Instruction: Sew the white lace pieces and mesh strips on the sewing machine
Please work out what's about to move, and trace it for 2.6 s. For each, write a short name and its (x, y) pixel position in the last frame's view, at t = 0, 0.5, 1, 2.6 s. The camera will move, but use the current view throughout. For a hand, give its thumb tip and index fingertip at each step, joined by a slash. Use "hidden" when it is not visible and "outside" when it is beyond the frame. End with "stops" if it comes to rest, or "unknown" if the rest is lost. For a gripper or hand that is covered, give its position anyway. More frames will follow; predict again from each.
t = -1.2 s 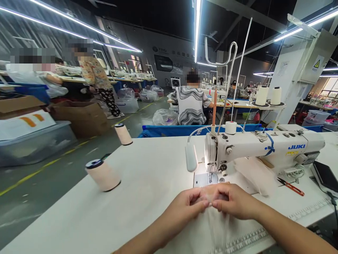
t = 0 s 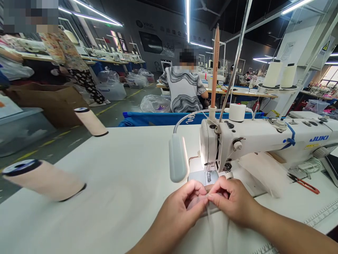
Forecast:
sheer white mesh piece: (212, 213) (212, 214) (214, 215) (214, 205)
left hand: (207, 197)/(200, 203) (208, 197)/(200, 203) (209, 198)/(199, 210) (202, 198)/(211, 198)
right hand: (209, 198)/(210, 202) (210, 198)/(211, 203) (212, 199)/(215, 203) (218, 189)/(212, 195)

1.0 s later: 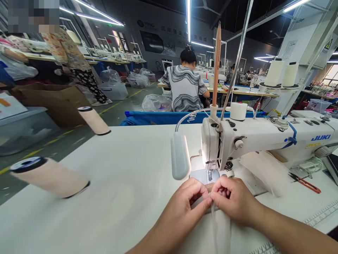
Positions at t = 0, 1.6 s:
sheer white mesh piece: (215, 213) (215, 203)
left hand: (211, 196)/(201, 208) (203, 196)/(212, 196)
right hand: (213, 197)/(216, 201) (219, 188)/(213, 193)

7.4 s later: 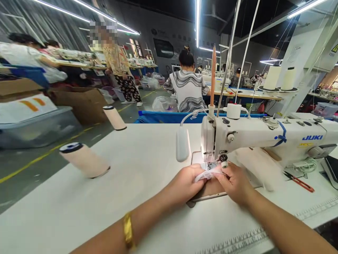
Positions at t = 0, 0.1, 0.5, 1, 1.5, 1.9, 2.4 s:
sheer white mesh piece: (208, 174) (208, 176) (207, 190) (208, 190) (208, 183) (207, 182) (208, 180)
left hand: (202, 181)/(206, 186) (202, 181)/(205, 187) (205, 188)/(202, 199) (192, 198)/(193, 206) (196, 187)/(200, 195) (204, 185)/(208, 191) (203, 183)/(204, 192)
right hand: (216, 173)/(217, 181) (215, 172)/(217, 181) (216, 186)/(223, 195) (218, 191)/(221, 197) (221, 185)/(219, 190) (217, 187)/(214, 190) (214, 184)/(216, 190)

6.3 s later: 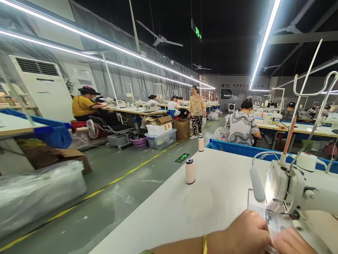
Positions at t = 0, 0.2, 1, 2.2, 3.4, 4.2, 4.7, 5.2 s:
sheer white mesh piece: (273, 231) (276, 237) (271, 229) (270, 224) (265, 218) (274, 240) (274, 238) (275, 233)
left hand: (270, 253)/(266, 244) (269, 247)/(265, 248) (261, 225)/(272, 240) (262, 224)/(268, 235) (262, 223)/(256, 217) (266, 229)/(268, 245) (263, 229)/(269, 241) (266, 229)/(271, 243)

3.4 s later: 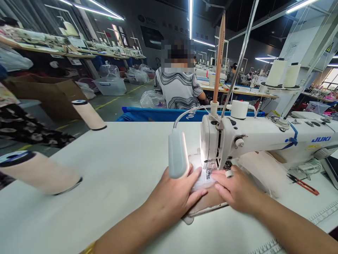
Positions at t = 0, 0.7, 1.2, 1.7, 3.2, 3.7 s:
sheer white mesh piece: (204, 181) (212, 196) (212, 194) (212, 191) (208, 182) (208, 183)
left hand: (202, 186)/(195, 184) (202, 195)/(206, 205) (201, 193)/(207, 199) (203, 194)/(208, 202) (196, 187)/(199, 202) (199, 195)/(205, 206)
right hand: (219, 184)/(210, 180) (223, 197)/(219, 202) (224, 193)/(214, 195) unknown

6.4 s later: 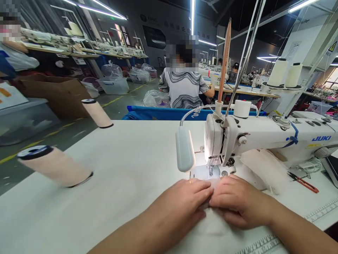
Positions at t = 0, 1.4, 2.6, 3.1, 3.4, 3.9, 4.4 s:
sheer white mesh piece: (209, 190) (212, 198) (212, 200) (212, 202) (210, 194) (212, 193) (212, 188)
left hand: (198, 205)/(204, 203) (213, 189)/(203, 201) (215, 190)/(206, 193) (209, 189)/(199, 202) (204, 184)/(205, 188) (203, 186)/(208, 195) (203, 184)/(210, 187)
right hand: (223, 210)/(218, 217) (213, 194)/(213, 188) (216, 190)/(220, 195) (216, 190)/(220, 194) (217, 185)/(218, 189) (221, 187)/(215, 193) (222, 185)/(216, 188)

